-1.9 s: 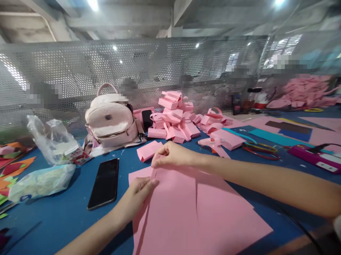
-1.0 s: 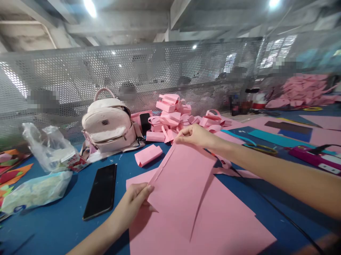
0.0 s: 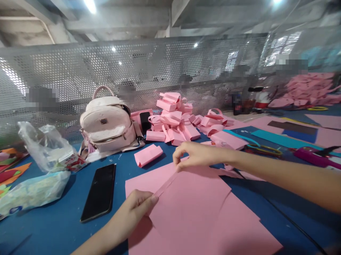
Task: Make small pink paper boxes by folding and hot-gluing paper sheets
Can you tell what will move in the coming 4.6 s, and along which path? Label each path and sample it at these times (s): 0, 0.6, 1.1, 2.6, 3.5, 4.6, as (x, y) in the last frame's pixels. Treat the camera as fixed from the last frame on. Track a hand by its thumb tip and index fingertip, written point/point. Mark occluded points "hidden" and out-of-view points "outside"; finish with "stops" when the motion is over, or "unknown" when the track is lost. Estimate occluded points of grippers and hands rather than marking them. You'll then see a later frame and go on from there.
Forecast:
pink paper sheet: (189, 202) (188, 196) (189, 207) (200, 217) (183, 203) (204, 204)
left hand: (161, 192)/(145, 212) (162, 193)/(145, 212) (181, 176)/(176, 184) (197, 192)/(179, 201) (156, 174)/(162, 165) (187, 187)/(187, 175)
right hand: (177, 170)/(179, 172) (190, 146)/(188, 148) (180, 172)/(182, 173) (190, 182)/(191, 188) (201, 164)/(203, 172) (185, 177)/(174, 164)

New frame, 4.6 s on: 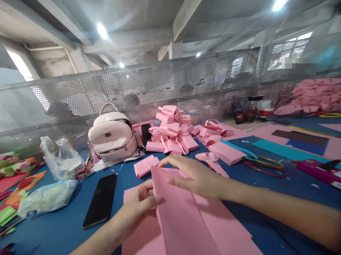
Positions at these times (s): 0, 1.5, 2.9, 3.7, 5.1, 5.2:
pink paper sheet: (181, 212) (179, 210) (179, 211) (176, 208) (174, 206) (171, 201)
left hand: (167, 196)/(172, 186) (162, 190)/(158, 200) (159, 190)/(157, 200) (155, 187)/(153, 197) (158, 190)/(154, 191) (158, 196)/(151, 193)
right hand: (165, 187)/(160, 175) (159, 194)/(165, 201) (163, 193)/(167, 198) (160, 191)/(164, 195) (159, 180)/(166, 186) (161, 172)/(168, 178)

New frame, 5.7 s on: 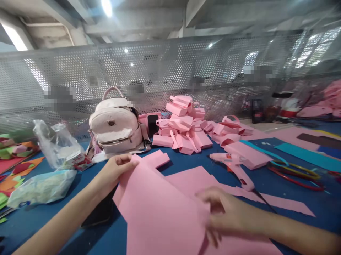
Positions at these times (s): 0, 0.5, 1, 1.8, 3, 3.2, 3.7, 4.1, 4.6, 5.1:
pink paper sheet: (160, 211) (155, 242) (158, 231) (160, 227) (159, 224) (160, 223) (161, 224) (161, 225) (163, 225) (164, 223)
left hand: (142, 162)/(138, 166) (169, 220)/(159, 202) (165, 202)/(161, 213) (168, 197)/(164, 209) (163, 196)/(158, 203) (163, 197)/(162, 203) (164, 196)/(160, 204) (163, 201)/(165, 207) (163, 198)/(163, 205) (162, 197)/(163, 203)
right hand: (200, 220)/(202, 221) (160, 208)/(165, 209) (163, 204)/(169, 206) (161, 200)/(170, 204) (161, 193)/(169, 197) (161, 195)/(170, 196) (163, 194)/(169, 197) (163, 196)/(167, 198) (161, 195)/(167, 196) (161, 194)/(169, 196)

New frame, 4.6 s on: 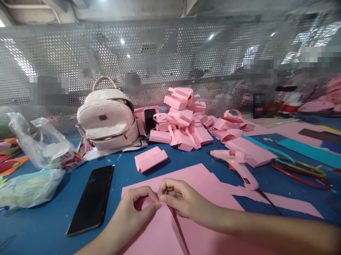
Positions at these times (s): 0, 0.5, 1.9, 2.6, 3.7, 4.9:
pink paper sheet: (159, 234) (160, 232) (157, 205) (161, 201) (163, 204) (162, 201)
left hand: (159, 201)/(159, 209) (159, 200)/(159, 207) (141, 176)/(146, 177) (145, 180)/(147, 186) (145, 180)/(146, 180) (141, 176)/(143, 175)
right hand: (157, 199)/(164, 199) (157, 199)/(166, 200) (171, 169)/(179, 175) (171, 164)/(182, 178) (172, 167)/(181, 178) (171, 167)/(180, 180)

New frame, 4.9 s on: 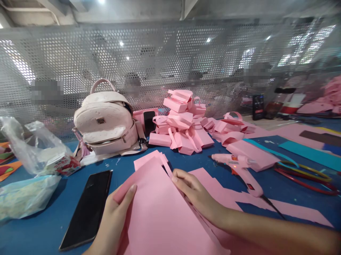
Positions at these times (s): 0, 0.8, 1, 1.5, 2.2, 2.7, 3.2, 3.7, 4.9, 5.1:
pink paper sheet: (163, 211) (161, 208) (160, 207) (158, 205) (157, 203) (155, 196) (149, 195) (148, 194) (143, 192) (142, 192)
narrow pink paper strip: (170, 174) (172, 171) (171, 171) (170, 171) (173, 168) (173, 169) (171, 168) (172, 165) (166, 172) (167, 169)
left hand: (139, 184)/(142, 181) (144, 188)/(139, 178) (143, 187)/(139, 178) (143, 187)/(137, 175) (140, 184)/(133, 175) (145, 188)/(144, 187) (141, 184)/(139, 183) (139, 183)/(139, 183) stops
right hand: (171, 174)/(181, 187) (172, 173)/(179, 185) (173, 173)/(180, 185) (172, 174)/(180, 186) (172, 172)/(180, 183) (173, 172)/(181, 182) (170, 176)/(176, 187) (169, 178)/(172, 187) (167, 186)/(175, 192) (168, 184)/(174, 191)

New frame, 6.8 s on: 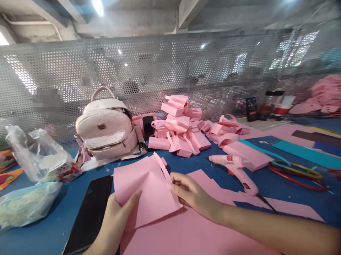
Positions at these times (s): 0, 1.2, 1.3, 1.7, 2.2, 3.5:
pink paper sheet: (147, 190) (144, 186) (144, 186) (143, 185) (142, 185) (140, 184)
left hand: (144, 188)/(141, 184) (140, 184)/(139, 181) (140, 184)/(138, 180) (139, 183)/(138, 179) (139, 183)/(137, 179) (137, 183)/(134, 177)
right hand: (166, 184)/(177, 191) (167, 183)/(176, 189) (167, 182)/(177, 189) (167, 181)/(177, 188) (167, 181)/(177, 188) (169, 178)/(177, 186)

